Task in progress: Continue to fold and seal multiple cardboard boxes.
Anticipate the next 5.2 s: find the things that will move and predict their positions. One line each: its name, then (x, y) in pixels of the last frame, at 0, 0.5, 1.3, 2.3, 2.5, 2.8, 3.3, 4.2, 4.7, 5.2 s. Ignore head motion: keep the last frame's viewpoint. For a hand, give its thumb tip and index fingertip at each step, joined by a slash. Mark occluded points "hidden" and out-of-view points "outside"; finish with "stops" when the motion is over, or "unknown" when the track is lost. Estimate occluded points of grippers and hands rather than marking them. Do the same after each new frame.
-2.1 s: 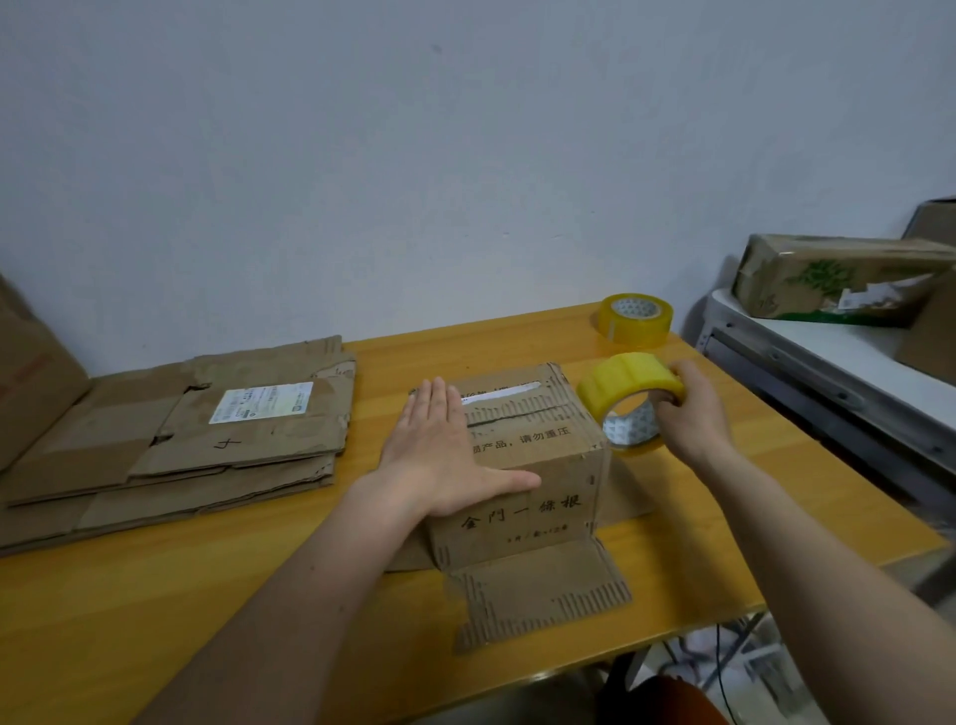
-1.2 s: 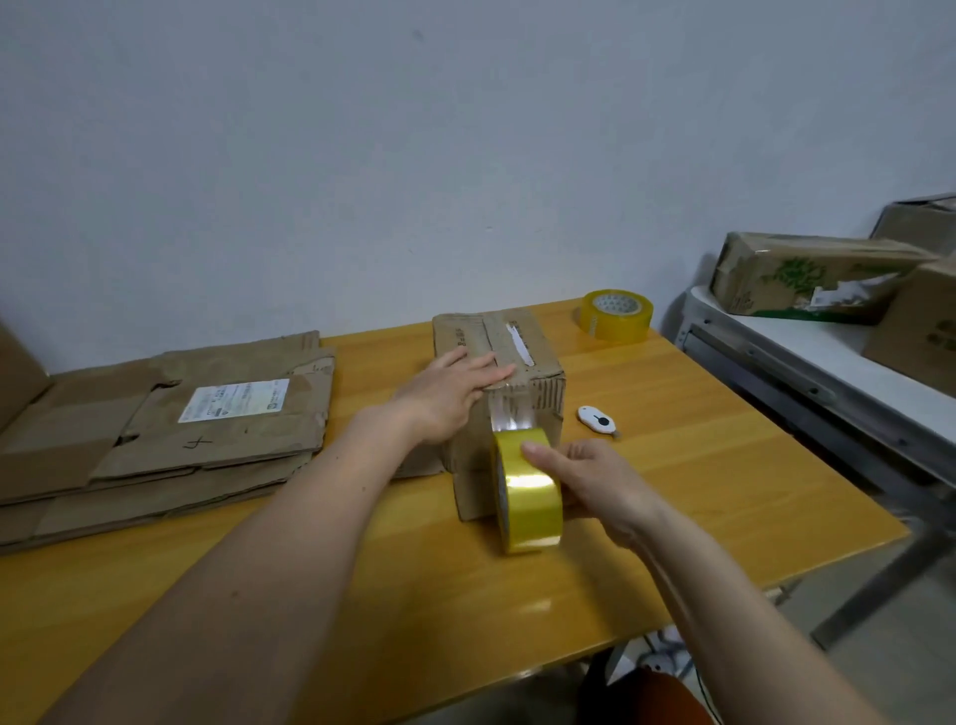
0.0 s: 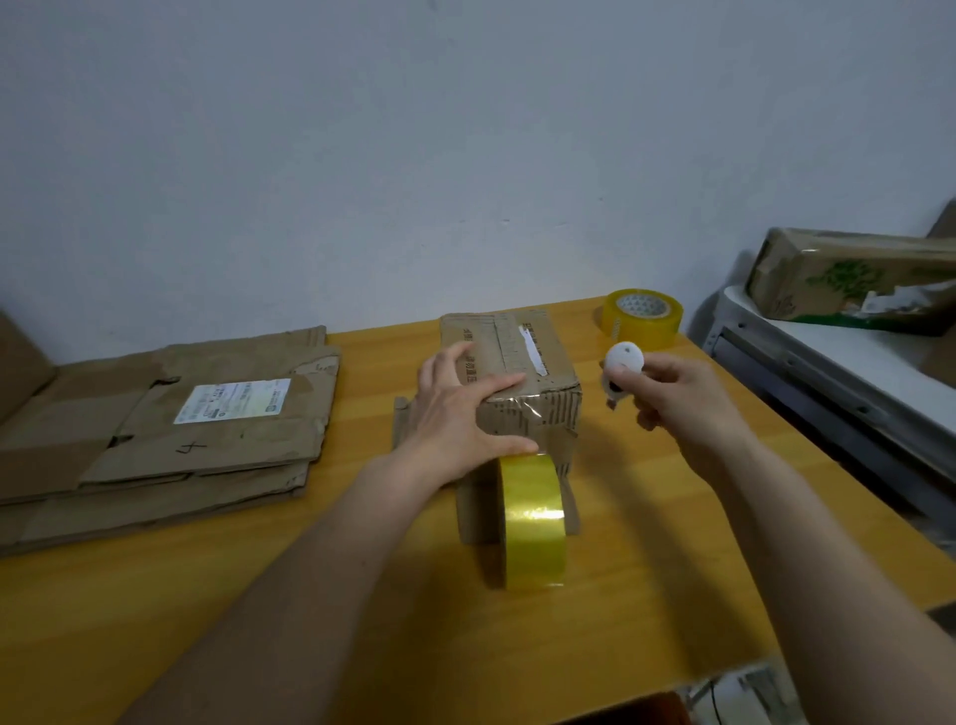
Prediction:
yellow packing tape roll: (532, 519) (531, 519) (531, 524) (535, 518) (527, 523) (530, 525) (534, 556) (542, 574) (659, 575) (783, 512)
small white oval cutter: (621, 366) (552, 399) (531, 427) (639, 504) stops
left hand: (537, 445)/(522, 372) (515, 421)/(416, 359) (511, 440)/(467, 418) (506, 434)/(442, 409) (504, 439)/(439, 398) (493, 446)/(437, 384) (505, 473)/(504, 449) (507, 470)/(503, 469) (583, 446)/(577, 416) (510, 426)/(508, 367)
right hand: (608, 367)/(602, 376) (539, 393)/(545, 399) (530, 423)/(526, 410) (510, 400)/(519, 361) (498, 395)/(522, 360) (528, 388)/(539, 348) (510, 447)/(532, 461) (518, 471)/(505, 452) (603, 482)/(603, 473) (698, 508)/(699, 505)

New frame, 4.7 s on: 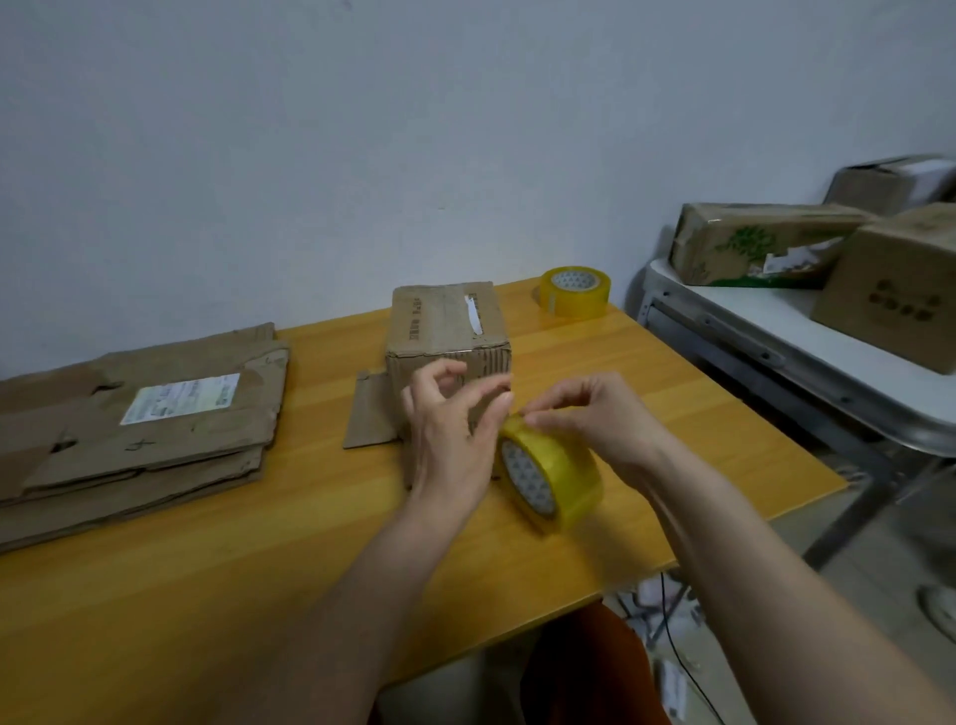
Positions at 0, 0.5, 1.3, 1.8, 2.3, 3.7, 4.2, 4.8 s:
small printed cardboard box: (448, 350) (453, 363) (414, 401) (412, 402) (419, 407) (427, 417) (433, 427) (420, 434)
yellow packing tape roll: (548, 471) (672, 431) (662, 430) stops
left hand: (505, 393)/(499, 369) (447, 390)/(442, 336) (433, 411)/(403, 365) (411, 418)/(407, 397) (410, 412)/(408, 409) (435, 415)/(457, 376) (466, 391)/(394, 351) (373, 368)/(387, 392)
right hand: (523, 421)/(523, 415) (619, 446)/(620, 443) (439, 430)/(444, 370) (421, 391)/(410, 386) (411, 367)/(399, 346) (476, 355)/(500, 394) (480, 342)/(493, 330) (476, 331)/(489, 324)

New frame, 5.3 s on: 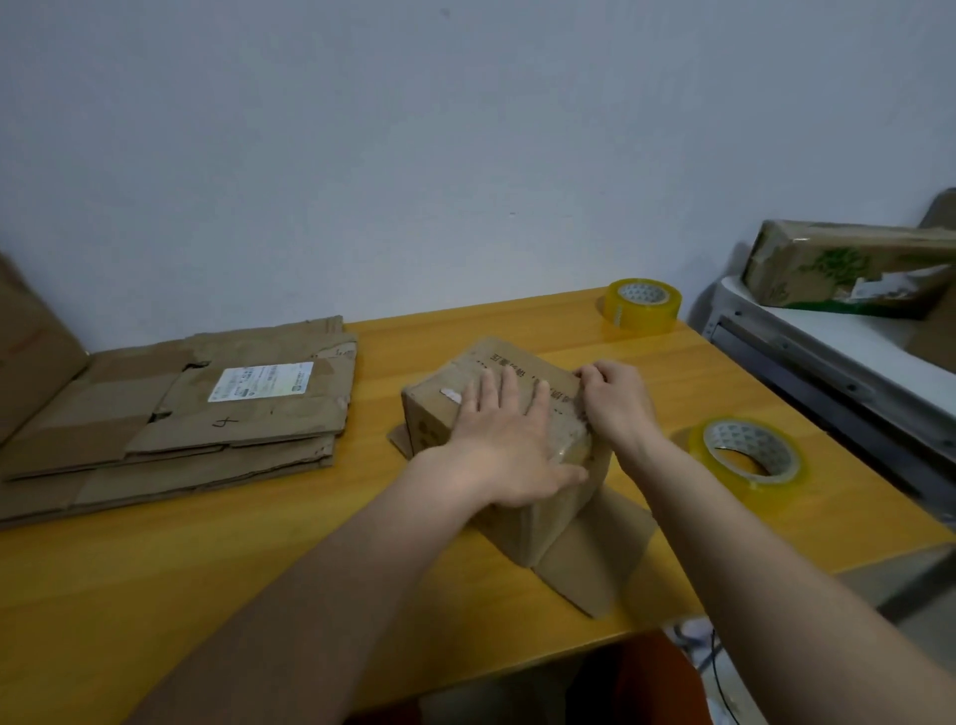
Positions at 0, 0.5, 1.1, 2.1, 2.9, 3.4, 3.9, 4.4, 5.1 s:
small printed cardboard box: (505, 441) (499, 388) (487, 388) stops
yellow packing tape roll: (747, 462) (747, 462) (687, 405) (610, 431) (641, 424) (643, 437) (653, 391) (610, 356) (605, 395)
left hand: (582, 464)/(548, 378) (521, 436)/(544, 353) (620, 429)/(598, 373) (530, 424)/(512, 411) (540, 429)/(551, 441) (476, 420)/(480, 436) (404, 396)/(406, 417) (398, 393)/(400, 408) (435, 429)/(437, 436)
right hand: (585, 366)/(569, 386) (657, 432)/(683, 401) (653, 438)/(663, 418) (577, 450)/(602, 411) (611, 430)/(606, 411) (661, 443)/(658, 436) (696, 400)/(679, 348) (655, 351)/(641, 308) (639, 385)/(630, 366)

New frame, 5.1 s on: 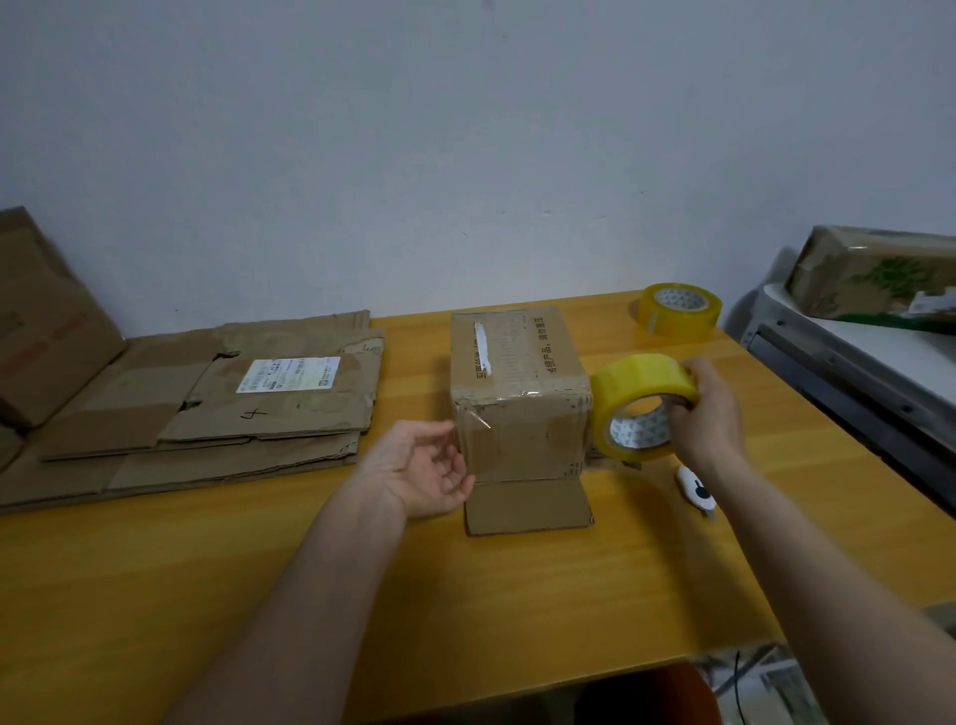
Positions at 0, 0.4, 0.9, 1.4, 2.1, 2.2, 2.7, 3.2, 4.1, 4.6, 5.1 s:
small printed cardboard box: (518, 393) (507, 395) (526, 372) (574, 376) (579, 376) (584, 374) (579, 371) (579, 369) stops
yellow packing tape roll: (644, 407) (624, 429) (564, 465) (529, 457) (534, 464) (532, 468) (535, 450) (547, 489) (546, 493) (543, 494) (549, 517)
small white oval cutter: (696, 487) (696, 487) (696, 487) (690, 473) (573, 349) (562, 336) (536, 344) (530, 347) (544, 383) (625, 399) (672, 500)
left hand: (465, 434)/(466, 441) (457, 411)/(453, 367) (540, 392)/(488, 361) (531, 384)/(540, 349) (538, 393)/(491, 313) (540, 395)/(469, 346) (550, 419)/(524, 401) (555, 410)/(533, 408) (541, 415)/(532, 406) (545, 419)/(519, 398) (547, 436)/(520, 395)
right hand: (679, 398)/(671, 377) (659, 427)/(658, 396) (586, 443)/(571, 440) (692, 467)/(694, 465) (558, 347)/(564, 338) (549, 330)/(551, 332) (528, 335)/(536, 340) (519, 339)/(533, 343) (538, 382)/(525, 362) (614, 398)/(614, 401) (583, 422)/(588, 427)

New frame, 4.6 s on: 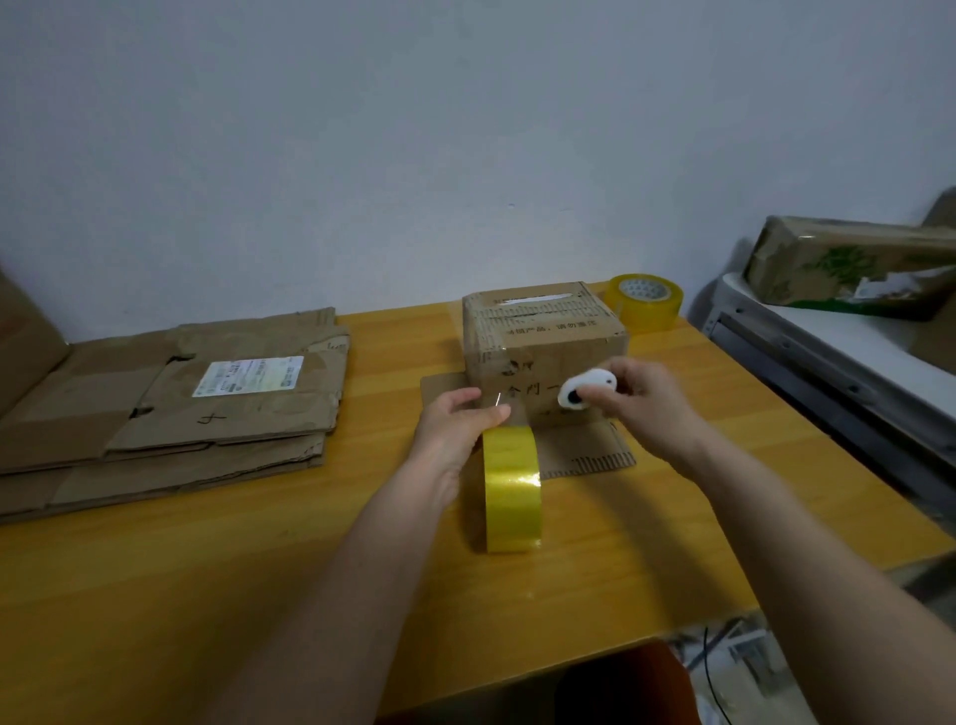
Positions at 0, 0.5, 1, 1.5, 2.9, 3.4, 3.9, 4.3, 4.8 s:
small printed cardboard box: (542, 351) (542, 351) (542, 351) (542, 351) (550, 356) (489, 384) (474, 410) stops
yellow packing tape roll: (511, 487) (513, 509) (521, 519) (522, 516) (724, 463) stops
small white oval cutter: (587, 389) (619, 488) stops
left hand: (511, 412)/(486, 392) (512, 429)/(484, 389) (498, 454)/(503, 422) (494, 445)/(495, 441) (521, 308)/(519, 301) (493, 302)/(472, 366) (463, 374)/(463, 348) (437, 357)/(464, 348) (472, 444)/(458, 370)
right hand: (578, 389)/(578, 391) (546, 413)/(552, 418) (512, 416)/(529, 441) (513, 418)/(520, 439) (693, 465)/(694, 429) (574, 336)/(548, 331) (452, 341)/(484, 318) (516, 340)/(491, 345) (490, 423)/(491, 361)

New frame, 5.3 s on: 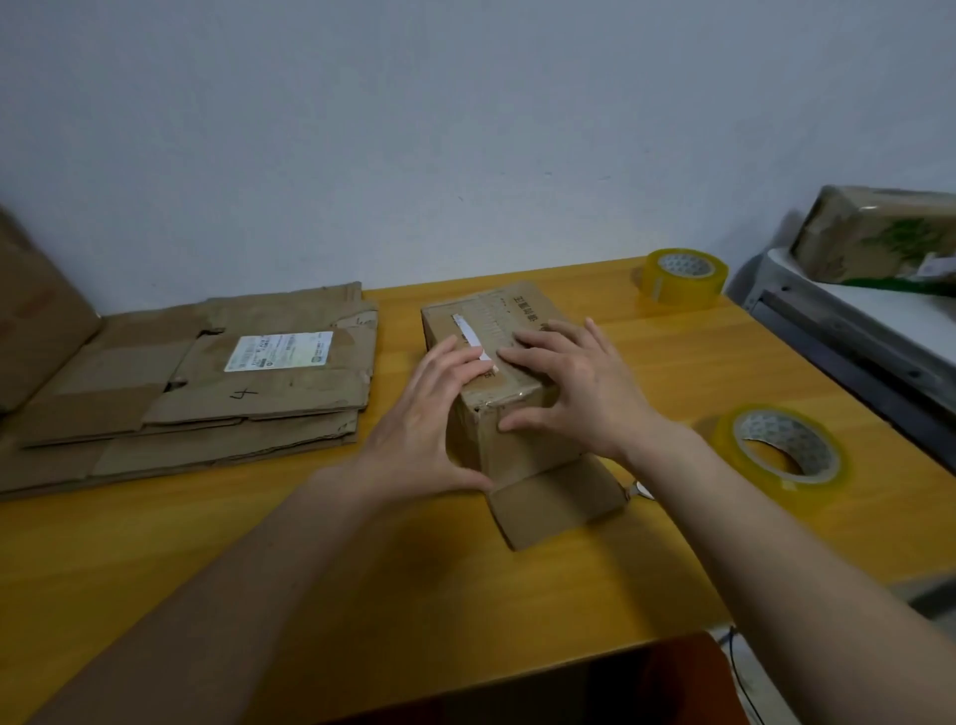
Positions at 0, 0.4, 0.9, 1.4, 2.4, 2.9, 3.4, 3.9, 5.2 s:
small printed cardboard box: (505, 386) (497, 383) (497, 379) (501, 364) (485, 362) (507, 385) (546, 381) (536, 366) (536, 366)
yellow packing tape roll: (780, 456) (780, 456) (780, 456) (780, 456) (780, 456) (780, 456) (780, 456) (780, 456) (755, 447)
left hand: (504, 485)/(489, 355) (490, 473)/(483, 347) (470, 444)/(472, 353) (528, 365)/(493, 366) (557, 365)/(479, 336) (473, 365)/(491, 341) (560, 387)/(582, 345) (549, 375)/(564, 328) (627, 424)/(633, 373)
right hand: (492, 419)/(500, 337) (471, 444)/(488, 343) (450, 398)/(490, 364) (603, 300)/(564, 316) (587, 341)/(564, 366) (588, 373)/(592, 383) (610, 347)/(611, 337) (662, 392)/(653, 388) (719, 478)/(734, 430)

